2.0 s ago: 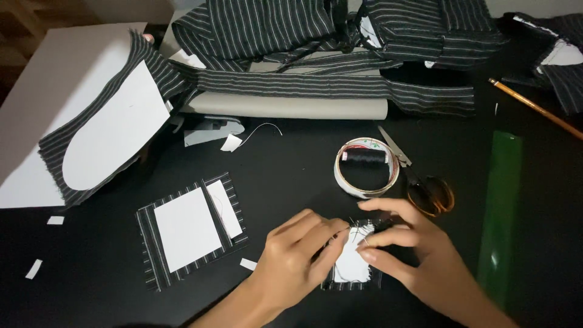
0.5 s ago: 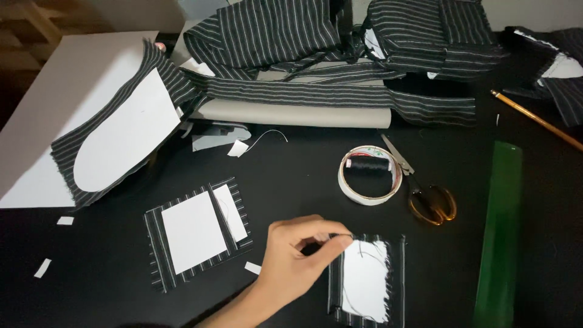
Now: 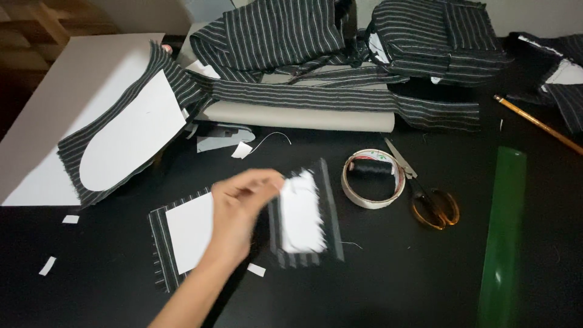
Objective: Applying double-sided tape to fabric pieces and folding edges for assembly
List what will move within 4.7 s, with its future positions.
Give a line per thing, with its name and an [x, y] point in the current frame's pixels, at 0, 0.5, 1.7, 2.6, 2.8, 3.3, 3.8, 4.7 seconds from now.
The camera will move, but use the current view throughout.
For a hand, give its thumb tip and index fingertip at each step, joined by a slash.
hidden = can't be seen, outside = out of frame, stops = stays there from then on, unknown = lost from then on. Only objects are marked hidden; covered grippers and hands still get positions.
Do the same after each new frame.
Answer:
small pinstriped fabric piece with frayed white backing: [304, 214] [336, 248] [361, 273] [364, 280] [371, 297] [368, 278] [369, 283] [370, 259]
sewing needle with black thread: hidden hidden [383, 246] hidden hidden [380, 249] [389, 245] [409, 237]
left hand: [288, 185]/[287, 180] [321, 212]/[323, 210] [352, 237]/[348, 248] [355, 249]/[356, 250] [363, 258]/[362, 262] [336, 220]/[351, 250] [351, 242]/[345, 256] [352, 247]/[354, 253]

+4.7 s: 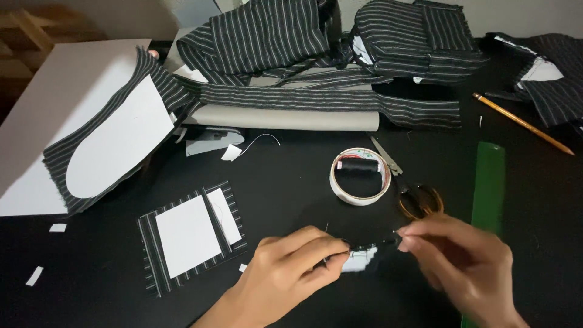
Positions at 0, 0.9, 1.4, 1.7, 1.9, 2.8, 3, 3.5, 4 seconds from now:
small pinstriped fabric piece with frayed white backing: [359, 257] [361, 217] [356, 222] [360, 220] [359, 221] [342, 243] [337, 245] [362, 273] [370, 278]
sewing needle with black thread: [396, 234] [379, 244] [379, 249] [376, 258] [374, 261] [369, 275] [367, 281] [363, 283] [359, 285]
left hand: [341, 246]/[342, 252] [358, 277]/[354, 256] [352, 272]/[361, 257] [353, 271]/[355, 267] [353, 274]/[356, 267] [358, 280]/[364, 269] [370, 309]/[370, 275] [366, 299]/[369, 269] [357, 254]/[367, 264]
right hand: [409, 242]/[403, 233] [396, 251]/[387, 245] [400, 248]/[389, 242] [397, 266]/[380, 252] [396, 266]/[378, 257] [382, 270]/[373, 271] [378, 271]/[375, 283] [379, 275]/[376, 282] [383, 267]/[383, 275]

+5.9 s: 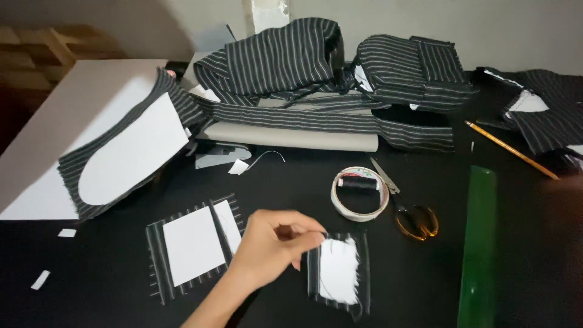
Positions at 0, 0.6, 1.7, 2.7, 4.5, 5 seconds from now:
small pinstriped fabric piece with frayed white backing: [339, 271] [364, 299] [365, 302] [358, 267] [380, 308] [348, 277]
sewing needle with black thread: hidden [363, 272] [361, 278] [363, 260] hidden hidden
left hand: [321, 237]/[326, 235] [349, 264]/[349, 257] [354, 270]/[352, 273] [353, 253]/[351, 259] [363, 274]/[363, 277] [317, 235]/[320, 229]

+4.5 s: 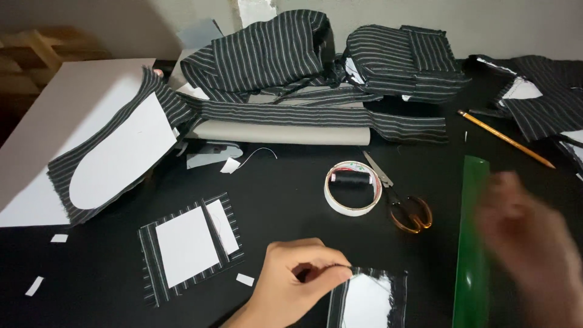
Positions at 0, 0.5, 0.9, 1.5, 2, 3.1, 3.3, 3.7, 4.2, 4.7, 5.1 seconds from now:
small pinstriped fabric piece with frayed white backing: [368, 302] [335, 271] [280, 223] [352, 285] [354, 263] [357, 228] [358, 227] [356, 228] [350, 243] [345, 241] [344, 241]
sewing needle with black thread: hidden hidden hidden hidden [382, 254] [376, 254] [373, 257] [370, 256] [363, 263] [362, 271] [361, 272]
left hand: [351, 268]/[351, 271] [304, 230]/[306, 224] [248, 191]/[252, 189] [334, 249]/[335, 252] [336, 251]/[338, 248] [345, 268]/[343, 259] [342, 262]/[341, 261] [346, 271]/[344, 261] [340, 268]/[343, 269] stops

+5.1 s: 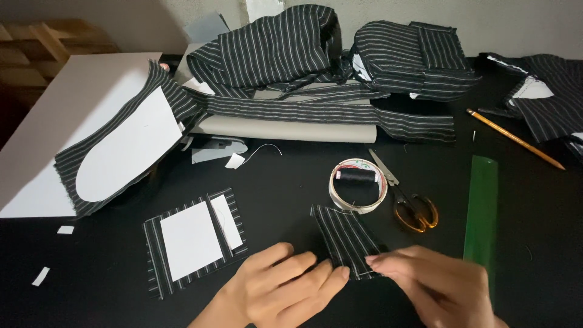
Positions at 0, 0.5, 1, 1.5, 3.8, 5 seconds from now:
small pinstriped fabric piece with frayed white backing: [348, 241] [346, 250] [348, 242] [345, 237] [348, 255] [335, 258]
sewing needle with black thread: [365, 273] [363, 283] [368, 258] [365, 260] hidden [509, 231]
left hand: [345, 269]/[345, 271] [357, 277]/[352, 277] [346, 265]/[347, 265] [350, 263]/[345, 264] [317, 233]/[309, 242] [315, 241]/[304, 249]
right hand: [389, 271]/[371, 268] [387, 279]/[367, 277] [379, 263]/[374, 253] [373, 264]/[366, 247] [515, 229]/[505, 232] [514, 243]/[503, 255]

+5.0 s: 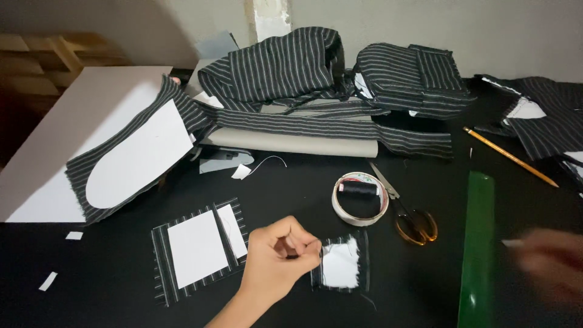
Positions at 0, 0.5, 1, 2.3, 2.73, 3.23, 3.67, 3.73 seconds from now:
small pinstriped fabric piece with frayed white backing: [341, 263] [330, 248] [354, 274] [362, 302] [358, 300] [362, 285] [362, 272] [366, 270]
sewing needle with black thread: [507, 242] hidden hidden [357, 274] [355, 274] [354, 267] [358, 266] [358, 265]
left hand: [322, 247]/[311, 253] [307, 229]/[300, 237] [330, 243]/[332, 246] [345, 270]/[347, 265] [344, 267]/[342, 273] [349, 263]/[345, 272] [354, 272]/[355, 276] [352, 272]/[352, 276]

